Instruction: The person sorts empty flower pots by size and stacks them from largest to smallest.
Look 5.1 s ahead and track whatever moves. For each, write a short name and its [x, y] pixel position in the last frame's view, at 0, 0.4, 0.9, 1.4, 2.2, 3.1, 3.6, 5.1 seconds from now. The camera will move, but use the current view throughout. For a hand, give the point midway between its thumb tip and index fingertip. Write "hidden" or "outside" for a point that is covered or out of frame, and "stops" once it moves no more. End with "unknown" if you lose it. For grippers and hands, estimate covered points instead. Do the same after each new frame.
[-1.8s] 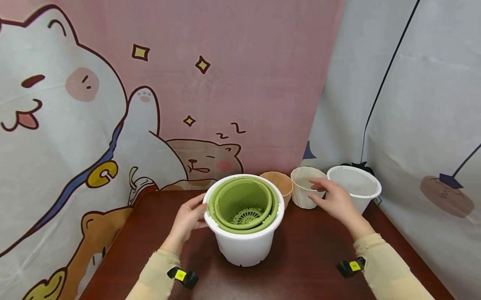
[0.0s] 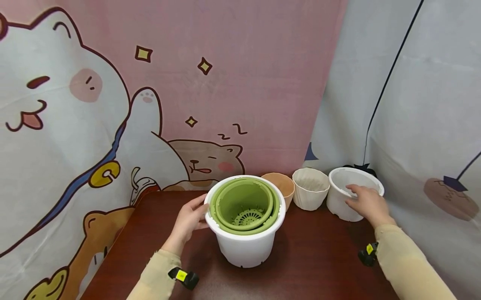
medium white plastic flower pot: [353, 193] [354, 194] [354, 196] [358, 199] [361, 200] [350, 179] [335, 172] [270, 162]
right hand: [353, 195] [354, 197] [357, 199] [364, 200] [378, 197] [372, 182] [357, 174] [298, 168]

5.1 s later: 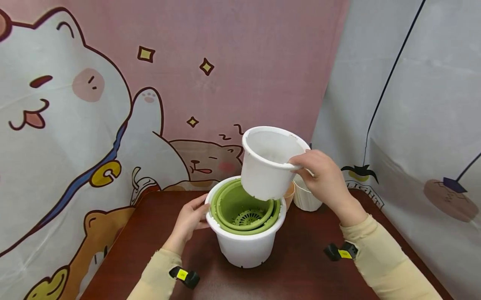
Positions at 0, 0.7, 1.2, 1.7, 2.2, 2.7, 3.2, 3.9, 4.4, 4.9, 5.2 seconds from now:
medium white plastic flower pot: [272, 163] [250, 174] [243, 178] [240, 186] [241, 193] [242, 197] [243, 198] stops
right hand: [299, 169] [278, 179] [267, 183] [265, 190] [263, 200] [264, 206] [266, 208] [267, 212] [265, 218] [278, 207] [285, 203]

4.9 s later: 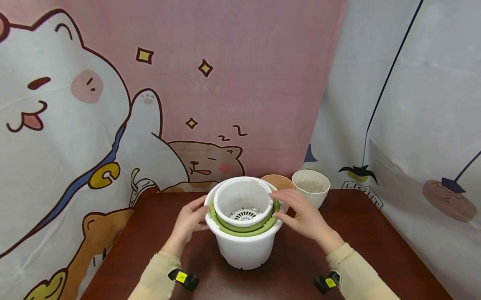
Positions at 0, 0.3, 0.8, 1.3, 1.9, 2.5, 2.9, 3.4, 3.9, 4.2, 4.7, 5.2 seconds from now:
right hand: [277, 208] [284, 204] [294, 204] [302, 204] [309, 195] [310, 190] [311, 190] [309, 194] [311, 196] [312, 195] [317, 198] [323, 201]

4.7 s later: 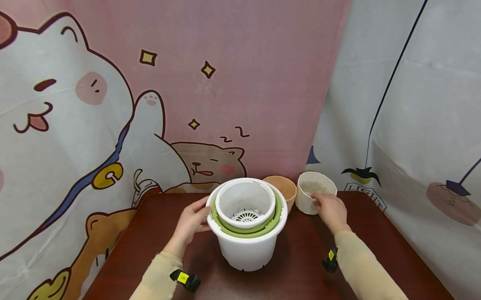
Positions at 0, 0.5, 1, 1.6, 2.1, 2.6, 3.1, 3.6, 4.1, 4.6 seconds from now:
cream ribbed flower pot: [315, 193] [318, 196] [322, 200] [323, 199] [320, 187] [314, 174] [299, 164] [280, 161] [262, 170] [251, 184]
right hand: [319, 200] [326, 202] [332, 205] [336, 203] [335, 193] [333, 182] [320, 174] [303, 171] [286, 180] [273, 193]

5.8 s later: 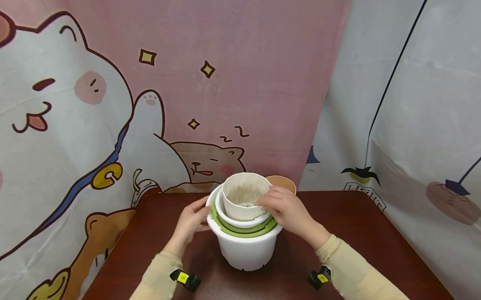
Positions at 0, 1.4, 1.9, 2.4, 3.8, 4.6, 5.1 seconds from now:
right hand: [265, 208] [263, 211] [275, 201] [290, 198] [296, 196] [286, 200] [285, 204]

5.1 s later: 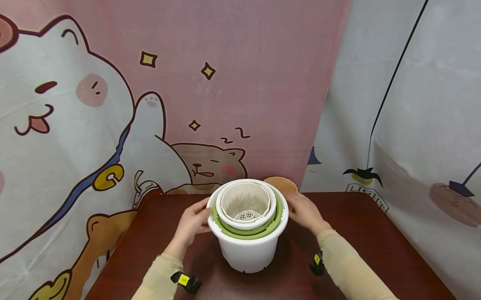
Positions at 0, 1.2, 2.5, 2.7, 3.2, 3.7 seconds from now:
small orange flower pot: [283, 189] [290, 196] [305, 204] [307, 199] [310, 181] [301, 166]
right hand: [286, 205] [299, 210] [324, 209] [328, 205] [334, 192] [328, 179]

